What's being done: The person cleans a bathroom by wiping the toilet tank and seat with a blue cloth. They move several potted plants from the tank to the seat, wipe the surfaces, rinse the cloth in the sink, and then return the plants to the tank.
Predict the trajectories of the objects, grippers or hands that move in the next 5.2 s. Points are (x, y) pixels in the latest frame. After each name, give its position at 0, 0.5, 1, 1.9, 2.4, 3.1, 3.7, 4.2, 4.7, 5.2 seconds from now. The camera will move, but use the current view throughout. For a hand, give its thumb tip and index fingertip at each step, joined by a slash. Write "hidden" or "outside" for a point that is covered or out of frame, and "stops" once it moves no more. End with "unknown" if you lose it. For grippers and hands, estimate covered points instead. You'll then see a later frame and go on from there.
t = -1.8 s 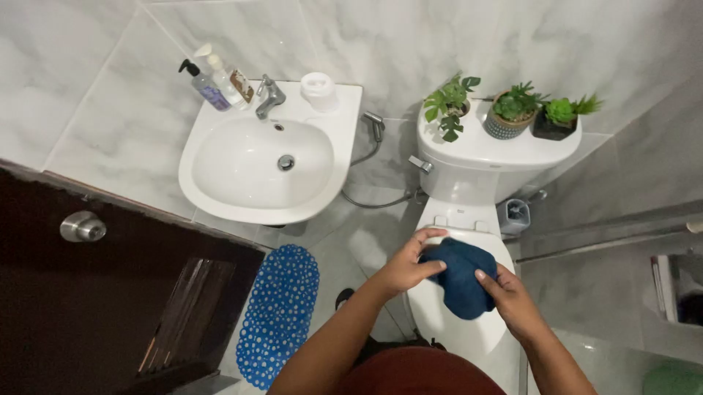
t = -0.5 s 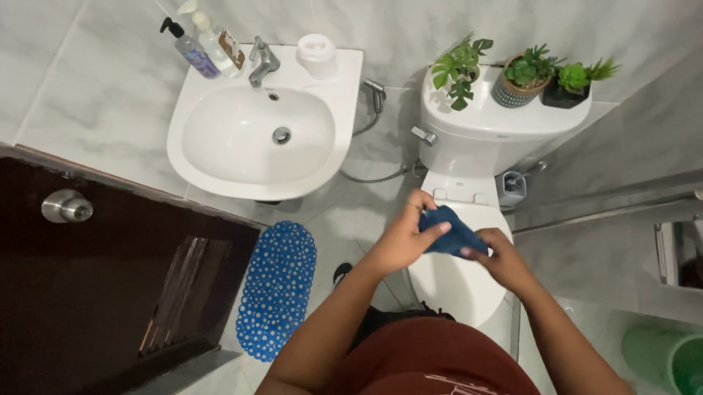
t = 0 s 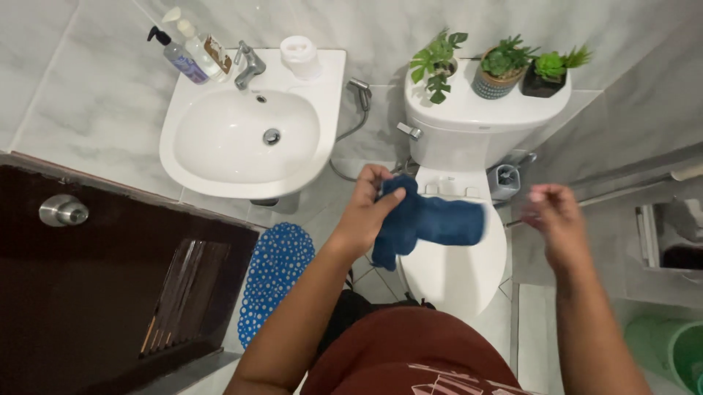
blue cloth: (426, 221) (451, 236) (472, 186) (520, 189) (548, 209) (539, 165) (560, 193) (557, 190) (557, 207) (540, 226)
leafy plant in white pot: (438, 66) (438, 66) (438, 66) (449, 66) (446, 69) (531, 104) (573, 117) (581, 114) (591, 122) (588, 132)
left hand: (405, 193)/(392, 183) (435, 189)/(426, 176) (452, 171)/(449, 163) (440, 108)/(433, 75) (438, 80)/(443, 79) (523, 130)/(517, 135) (550, 171)/(563, 156) (562, 170)/(577, 151) (566, 169)/(577, 155) (566, 186)/(585, 141)
right hand: (536, 195)/(538, 191) (472, 267)/(468, 249) (494, 185)/(488, 198) (545, 185)/(546, 189) (580, 209)/(585, 208) (523, 157)/(559, 132) (576, 177)/(592, 165) (573, 181)/(594, 164) (606, 177)/(590, 167) (582, 188)/(556, 185)

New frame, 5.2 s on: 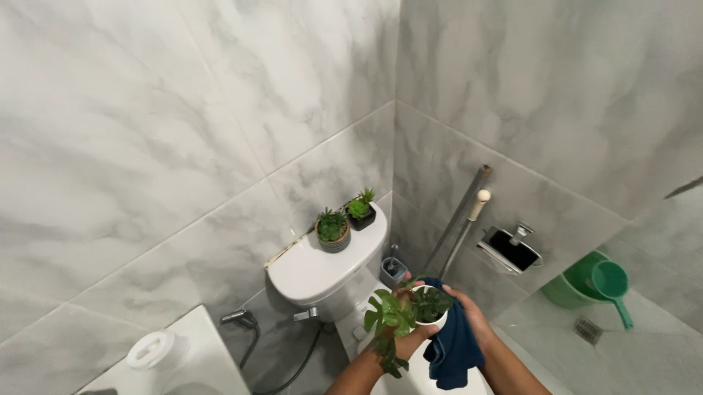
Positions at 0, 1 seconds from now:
leafy plant in white pot: (412, 311) (428, 295)
left hand: (437, 328)/(419, 283) (428, 305)/(437, 284)

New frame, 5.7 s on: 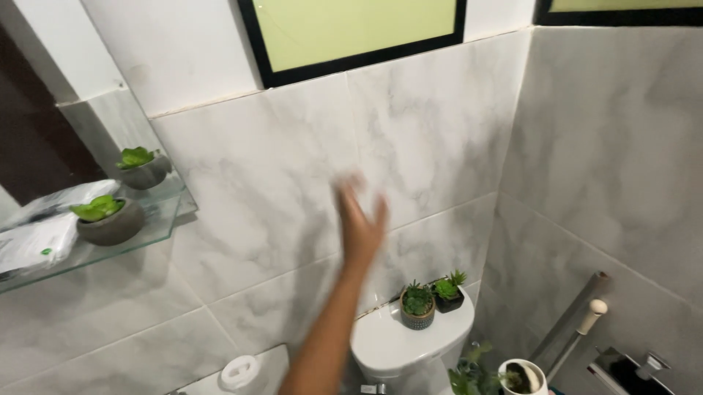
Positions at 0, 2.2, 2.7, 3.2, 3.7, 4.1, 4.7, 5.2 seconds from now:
leafy plant in white pot: (505, 376) outside (435, 387) (510, 364) (542, 364) (529, 386) (511, 393) outside
left hand: (383, 198)/(359, 183) outside (497, 394)/outside (549, 391)/(555, 380) (556, 385)/(536, 350) outside/(521, 384) outside (515, 394)/outside

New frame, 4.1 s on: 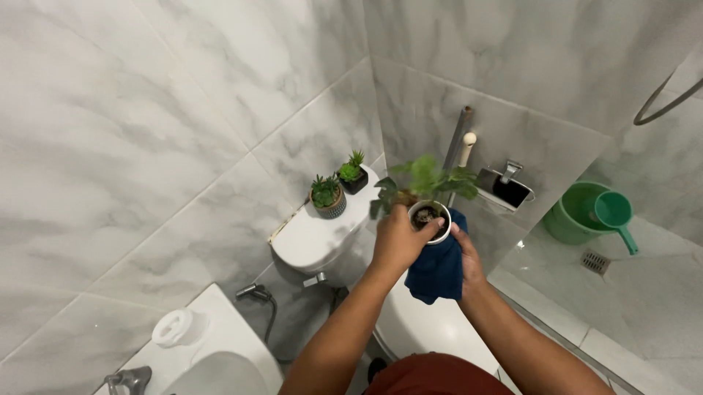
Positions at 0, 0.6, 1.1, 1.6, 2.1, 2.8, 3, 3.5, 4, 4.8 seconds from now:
blue cloth: (437, 266) (437, 271) (435, 274) (437, 278) (437, 277) (432, 256) (425, 243) (422, 271) (411, 279) (392, 270)
leafy plant in white pot: (427, 206) (415, 218) (417, 220) (416, 220) (417, 223) (399, 218) (385, 214) (379, 225) (314, 245) (268, 276)
left hand: (443, 222)/(417, 206) (440, 231)/(423, 215) (417, 217)/(413, 231) (437, 236)/(427, 216) (433, 235)/(417, 231) (426, 245)/(408, 221) (415, 238)/(397, 208) (404, 247)/(388, 217) (337, 245)/(321, 244) (301, 284)/(280, 276)
right hand: (456, 229)/(435, 226) (454, 235)/(434, 232) (451, 235)/(432, 231) (452, 236)/(432, 233) (452, 237)/(433, 234) (430, 233)/(437, 219) (413, 251)/(426, 219) (435, 227)/(415, 232) (410, 242)/(401, 255) (391, 243)/(392, 250)

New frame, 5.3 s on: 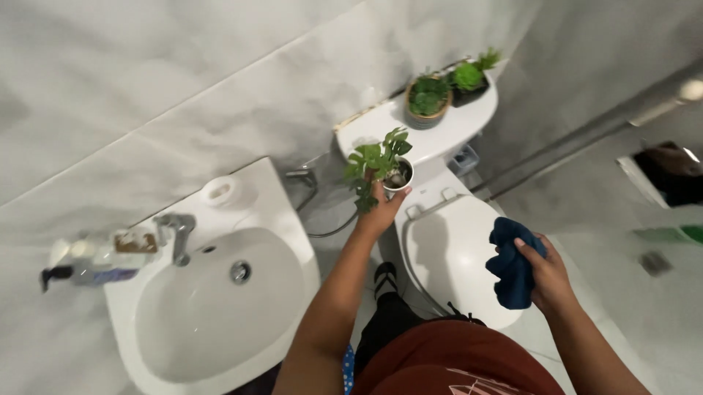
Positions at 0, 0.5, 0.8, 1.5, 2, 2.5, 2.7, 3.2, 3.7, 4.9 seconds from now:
blue cloth: (513, 262) (514, 267) (513, 267) (487, 280) (501, 297) (548, 322) (536, 299) (511, 296) (504, 313) (502, 322)
leafy plant in white pot: (384, 168) (474, 221) (493, 230) (481, 242) stops
succulent in round patterned pot: (427, 100) (427, 100) (427, 100) (427, 100) (427, 100) (436, 99) (438, 152) (482, 267) (497, 276) (483, 287)
left hand: (410, 191)/(388, 168) (479, 246)/(471, 222) (482, 257)/(478, 234) (387, 230)/(379, 202) (459, 118)/(407, 78) (465, 118)/(432, 82) (462, 177)/(443, 132) (488, 291)/(477, 247) (496, 301)/(488, 259) (432, 286)/(430, 246)
right hand: (515, 239)/(517, 234) (500, 279)/(500, 241) (493, 278)/(496, 250) (475, 281)/(481, 264) (493, 296)/(496, 284) (539, 323)/(546, 311) (523, 310)/(537, 281) (495, 304)/(499, 281) (498, 326)/(517, 304) (492, 304)/(492, 290)

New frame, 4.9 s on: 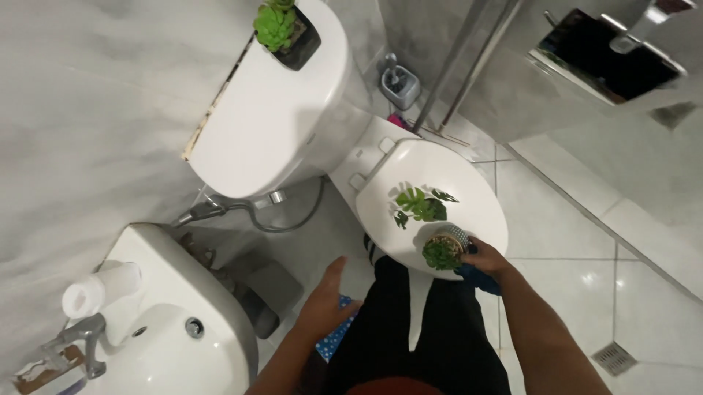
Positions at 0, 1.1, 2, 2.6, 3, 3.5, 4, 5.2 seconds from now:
blue cloth: (479, 274) (498, 280) (416, 294) (414, 272) (414, 263) (411, 283) (272, 147) (261, 109)
succulent in square black pot: (286, 32) (292, 23) (382, 264) (400, 233) (406, 221) (389, 231) stops
left hand: (359, 305)/(345, 259) (317, 54)/(259, 16) (383, 283)/(372, 243) (395, 241)/(385, 215) (407, 234)/(394, 208) (364, 245)/(351, 228) (211, 157)/(201, 150) (208, 147)/(204, 135)
right hand: (462, 261)/(463, 240) (494, 259)/(496, 250) (399, 276)/(403, 271) (404, 245)/(410, 240) (404, 235)/(409, 229) (414, 253)/(410, 261) (260, 161)/(270, 121) (251, 133)/(230, 108)

